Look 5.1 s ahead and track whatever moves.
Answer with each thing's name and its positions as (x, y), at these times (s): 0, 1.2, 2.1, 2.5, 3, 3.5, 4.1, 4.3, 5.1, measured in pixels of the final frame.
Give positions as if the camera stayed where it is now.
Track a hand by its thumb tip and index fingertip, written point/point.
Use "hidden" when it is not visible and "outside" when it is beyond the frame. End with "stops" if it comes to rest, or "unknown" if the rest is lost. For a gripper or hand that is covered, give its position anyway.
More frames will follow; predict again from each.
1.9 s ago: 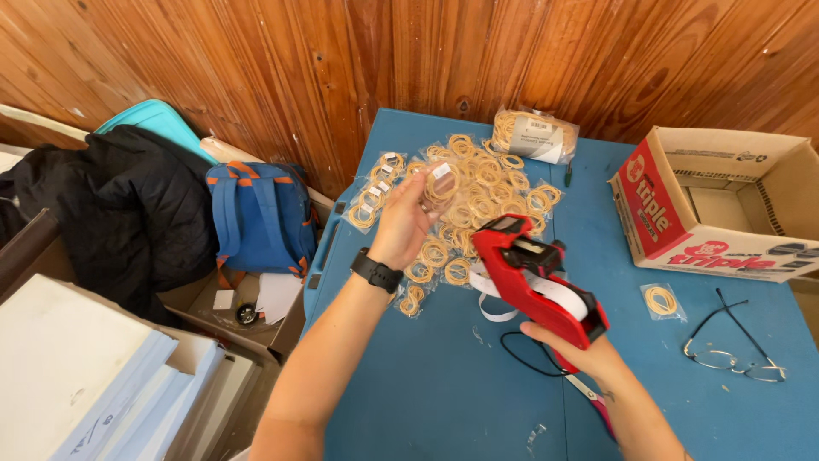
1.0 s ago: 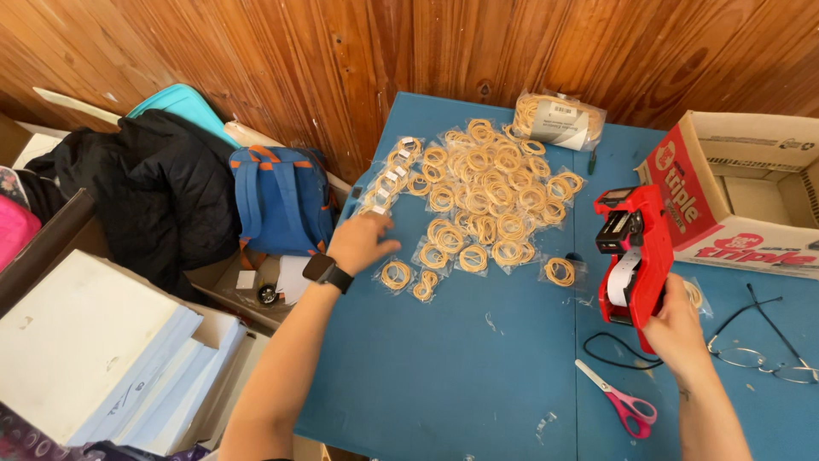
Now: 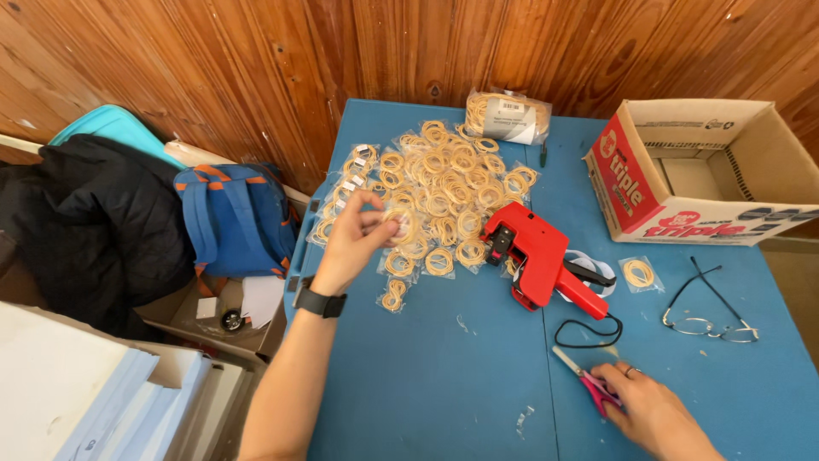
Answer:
pink-handled scissors: (587, 380) (444, 236) (447, 229) (452, 224) (453, 218) (488, 200) (476, 209) (458, 230) (448, 227)
small packet of rubber bands: (399, 227) (409, 189) (420, 191) (425, 194) (430, 195) (427, 194) (413, 195) (416, 189) (427, 194)
left hand: (395, 224)/(383, 213) (407, 195)/(408, 184) (415, 197)/(416, 186) (420, 201)/(421, 188) (426, 203)/(429, 190) (425, 203)/(416, 181) (422, 212)/(407, 167) (415, 203)/(384, 160) (427, 207)/(401, 170)
right hand: (606, 404)/(592, 377) (439, 260)/(432, 242) (439, 249)/(436, 241) (445, 245)/(439, 234) (446, 237)/(440, 230) (475, 212)/(470, 195) (467, 227)/(461, 205) (453, 256)/(441, 237) (437, 245)/(434, 236)

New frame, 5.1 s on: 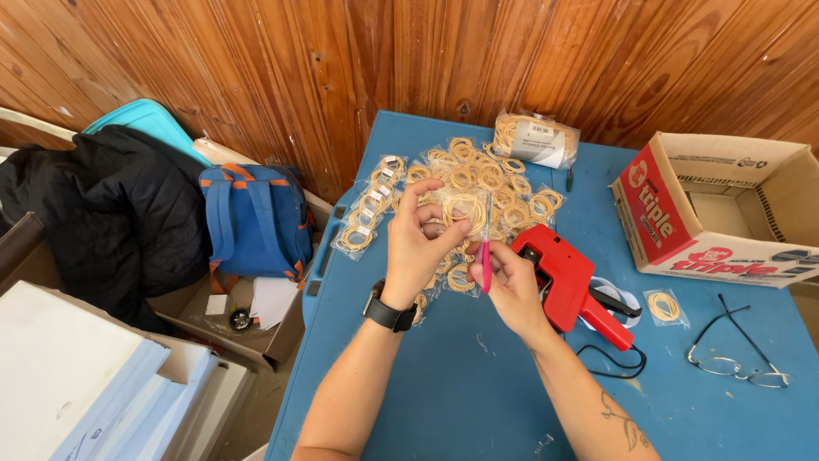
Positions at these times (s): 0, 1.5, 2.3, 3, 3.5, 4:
pink-handled scissors: (486, 248) (486, 261) (490, 259) (495, 250) (515, 237) (496, 392)
left hand: (462, 225)/(438, 187) (450, 218)/(432, 182) (457, 224)/(442, 188) (468, 236)/(459, 201) (469, 234)/(459, 199) (450, 214)/(438, 183)
right hand: (470, 264)/(465, 255) (474, 284)/(469, 275) (483, 278)/(470, 273) (483, 270)/(475, 264) (496, 257)/(490, 251) (517, 404)/(507, 377)

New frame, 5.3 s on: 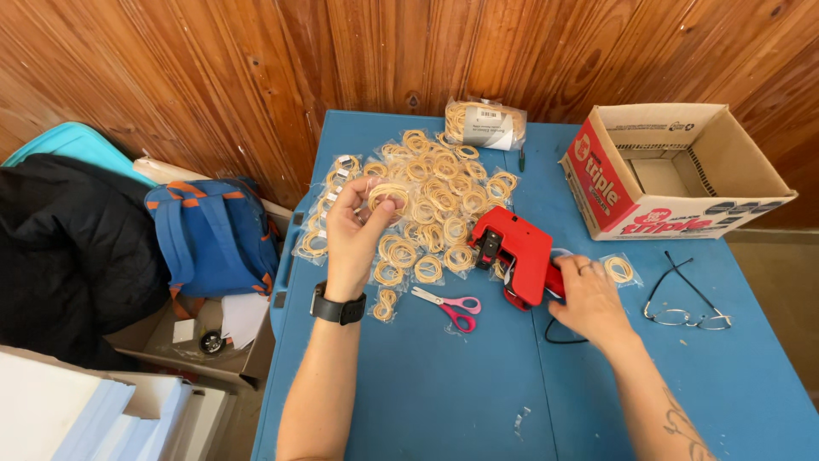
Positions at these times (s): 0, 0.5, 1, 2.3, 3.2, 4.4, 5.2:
red price label gun: (517, 254) (518, 247) (514, 237) (512, 246) (542, 225) stops
small packet of rubber bands: (388, 200) (384, 192) (382, 185) (344, 195) (312, 250) stops
small packet of rubber bands: (384, 305) (384, 305) (384, 305) (384, 305) (384, 305) (460, 249) (474, 230)
left hand: (391, 202)/(382, 180) (375, 197)/(378, 177) (367, 198)/(368, 166) (318, 197)/(326, 170) (375, 276)/(360, 251) (428, 228)/(433, 238) (345, 199)/(305, 168)
right hand: (548, 304)/(556, 261) (533, 293)/(549, 265) (479, 280)/(494, 284) (516, 291)/(532, 266) (552, 270)/(576, 234) (478, 265)/(472, 263) (495, 242)/(488, 240)

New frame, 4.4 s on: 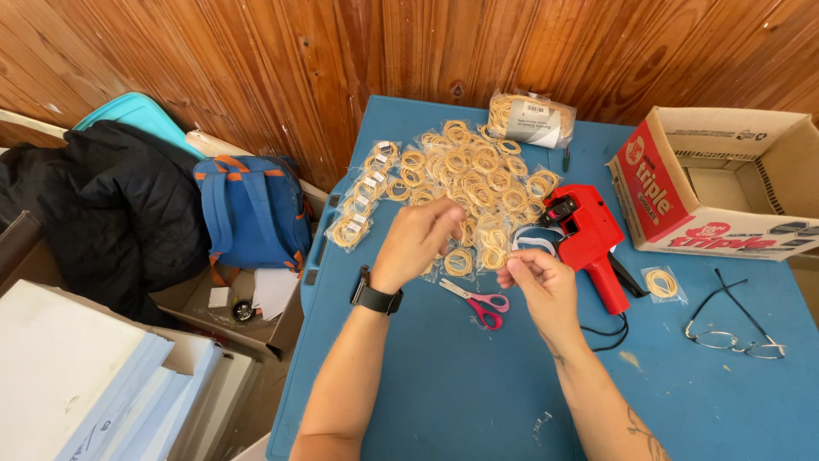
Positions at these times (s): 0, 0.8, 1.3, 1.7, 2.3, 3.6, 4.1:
red price label gun: (585, 230) (585, 230) (585, 230) (585, 230) (586, 230) (539, 250) (490, 237)
small packet of rubber bands: (494, 243) (511, 225) (462, 215) (480, 233) (458, 209) (447, 186) (434, 187)
left hand: (466, 218)/(469, 229) (385, 182)/(349, 148) (478, 232)/(470, 204) (491, 252)/(488, 217) (466, 225)/(470, 195) (427, 191)/(429, 167) (427, 189)/(437, 164)
right hand: (511, 261)/(505, 258) (532, 239)/(524, 237) (665, 210)/(650, 220) (504, 248)/(497, 258) (592, 295)/(631, 269) (493, 276)/(505, 269) (469, 281)/(480, 260)

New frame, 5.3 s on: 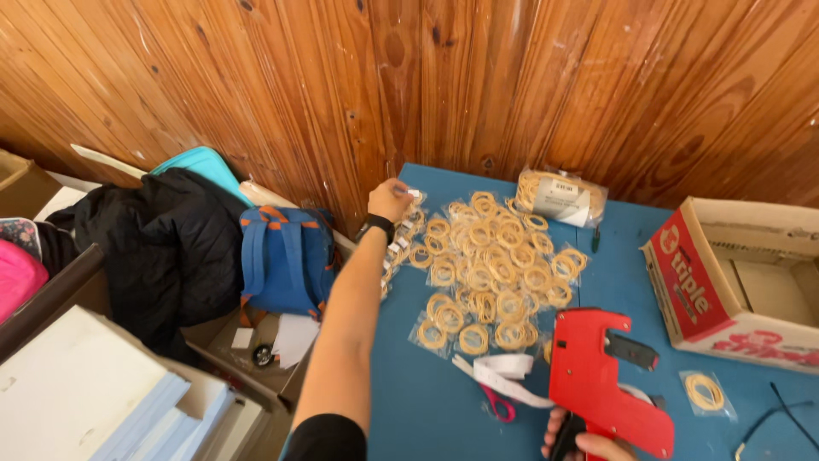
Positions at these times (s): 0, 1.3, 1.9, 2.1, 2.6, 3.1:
pink-handled scissors: (490, 391) (490, 391) (490, 391) (490, 391) (490, 391) (479, 374)
small packet of rubber bands: (420, 256) (438, 233) (436, 262) (438, 256) (429, 265) (435, 253)
left hand: (411, 197)/(407, 194) (441, 227)/(422, 211) (440, 253)/(424, 237) (443, 255)/(426, 239) (447, 260)/(441, 233) (443, 255)/(437, 220)
right hand: (572, 423)/(552, 408) (563, 422)/(546, 408) (575, 414)/(552, 401) (596, 419)/(590, 393) (605, 421)/(640, 390) (503, 398)/(499, 364)

